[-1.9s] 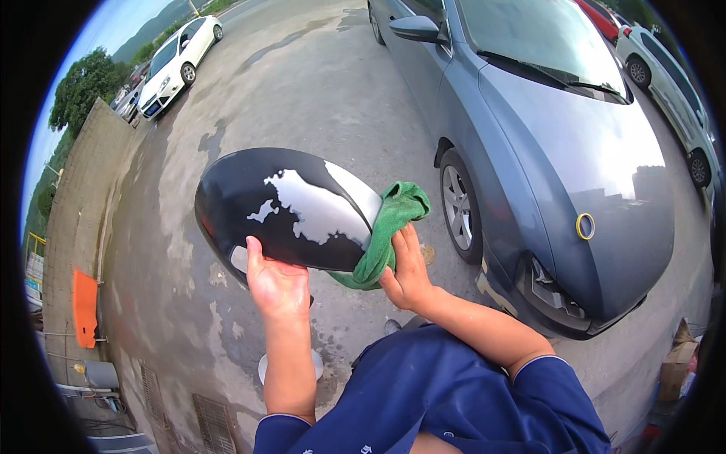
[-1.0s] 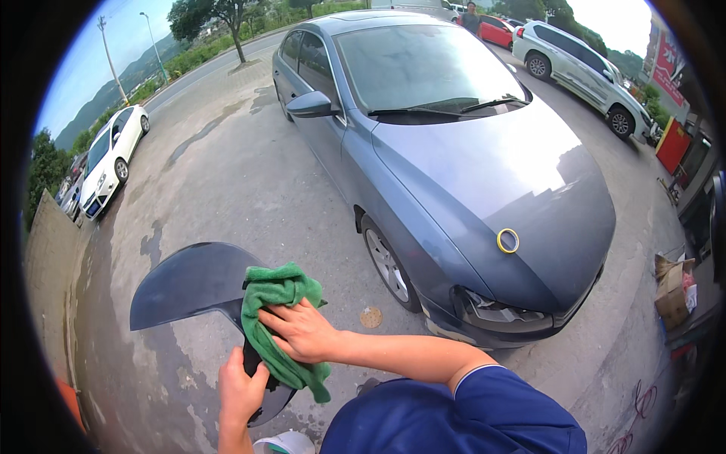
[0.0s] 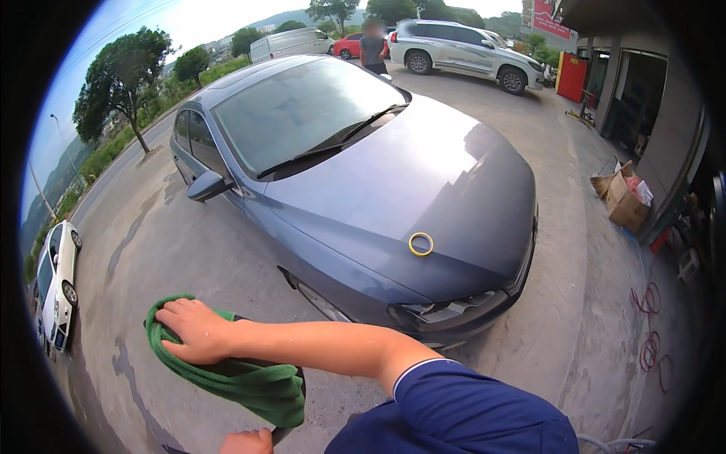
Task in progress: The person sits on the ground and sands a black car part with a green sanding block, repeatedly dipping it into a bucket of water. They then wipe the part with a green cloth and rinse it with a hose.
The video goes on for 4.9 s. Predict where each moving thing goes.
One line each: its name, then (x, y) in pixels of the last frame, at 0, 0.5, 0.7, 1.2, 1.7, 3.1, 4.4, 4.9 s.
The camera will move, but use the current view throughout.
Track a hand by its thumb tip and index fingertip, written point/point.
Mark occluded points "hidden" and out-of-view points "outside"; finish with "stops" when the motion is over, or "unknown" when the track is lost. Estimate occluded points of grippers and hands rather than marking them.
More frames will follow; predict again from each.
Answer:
black car mirror cover with gray patches: (244, 340) (296, 369) (312, 383) (324, 388) (181, 338) (202, 408) (553, 365) (629, 355)
green cloth: (233, 375) (251, 369) (258, 371) (276, 365) (243, 368) (334, 196) (499, 347) hidden
left hand: (269, 443)/(263, 441) (275, 446)/(262, 441) (280, 445)/(267, 440) (293, 447)/(278, 443) (248, 410)/(234, 405) (167, 408)/(168, 402) (520, 399)/(524, 373) (632, 342)/(631, 337)
right hand: (168, 345)/(161, 319) (211, 336)/(202, 298) (227, 347)/(221, 304) (251, 303)/(250, 302) (265, 373)/(265, 348) (357, 202)/(361, 191) outside outside

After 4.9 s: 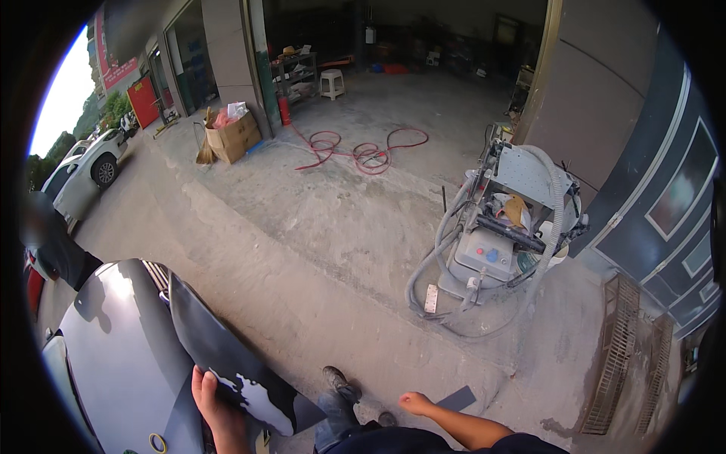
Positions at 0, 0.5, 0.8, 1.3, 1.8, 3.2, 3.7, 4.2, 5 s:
black car mirror cover with gray patches: (233, 363) (254, 200) (290, 157) (300, 135) (334, 122) hidden hidden hidden (374, 155)
air blow gun on red hose: (370, 157) (370, 157) (370, 157) (370, 157) (370, 157) (370, 157) (379, 165) (380, 166) (370, 124)
left hand: (206, 372)/(208, 360) (230, 194)/(237, 193) (266, 145)/(278, 147) (277, 121)/(286, 123) (314, 116)/(320, 117) (364, 146)/(363, 155) (375, 165)/(372, 167) (376, 172)/(376, 172) (370, 158)/(366, 158)
right hand: (395, 404)/(398, 402) (393, 299)/(400, 286) (375, 263)/(382, 260) (396, 177)/(400, 181) (409, 136)/(410, 140) (386, 141)/(384, 141) (385, 164)/(384, 166) (383, 164)/(382, 165) (376, 126)/(373, 130)

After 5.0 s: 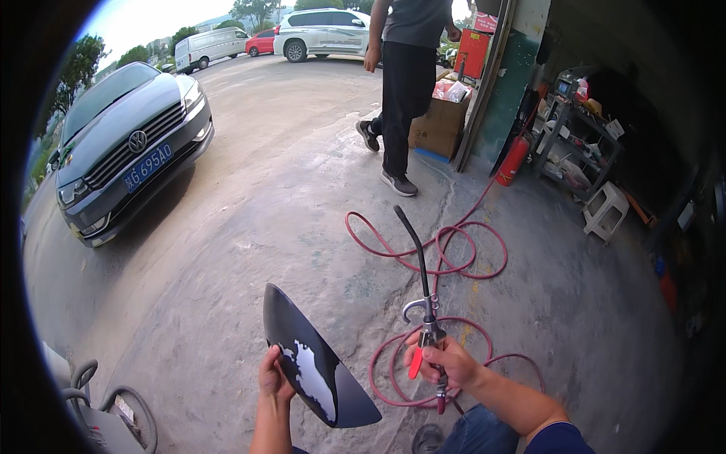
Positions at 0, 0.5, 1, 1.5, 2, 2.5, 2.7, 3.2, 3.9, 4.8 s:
black car mirror cover with gray patches: (312, 363) (285, 355) (260, 340) (270, 347) (265, 348) (269, 346) (272, 349) stops
air blow gun on red hose: (429, 323) (379, 358) (382, 386) (373, 389) (367, 392) (363, 386) (360, 390) (364, 391) (367, 385) (371, 377)
left hand: (276, 347)/(289, 337) (276, 351)/(273, 340) (265, 344)/(259, 336) (278, 353)/(272, 346) (275, 355)/(268, 346) (281, 357)/(276, 349) (279, 357)/(274, 350) (264, 354)/(261, 350) stops
right hand: (423, 353)/(404, 345) (400, 373)/(365, 376) (396, 398)/(405, 395) (386, 401)/(398, 397) (382, 403)/(395, 399) (376, 400)/(388, 396) (376, 402)/(389, 399) (379, 403)/(392, 398) (383, 397)/(396, 394) (385, 389)/(398, 387)

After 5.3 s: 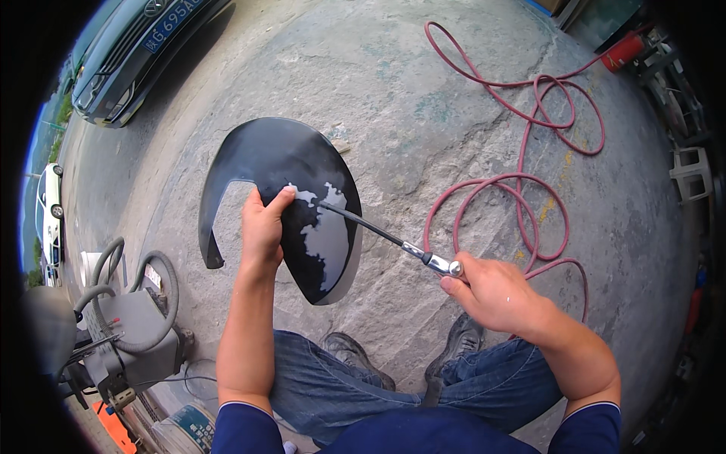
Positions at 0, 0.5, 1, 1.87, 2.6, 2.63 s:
black car mirror cover with gray patches: (293, 183) (293, 184) (289, 191) (286, 191) (282, 195) (282, 195)
air blow gun on red hose: (427, 259) (421, 269) (421, 273) (421, 272) (416, 287) (416, 287)
right hand: (444, 282)/(462, 276) (439, 291)/(458, 286) (440, 295)/(458, 288) (438, 297)/(457, 291) (437, 308)/(455, 298) (437, 308)/(455, 298)

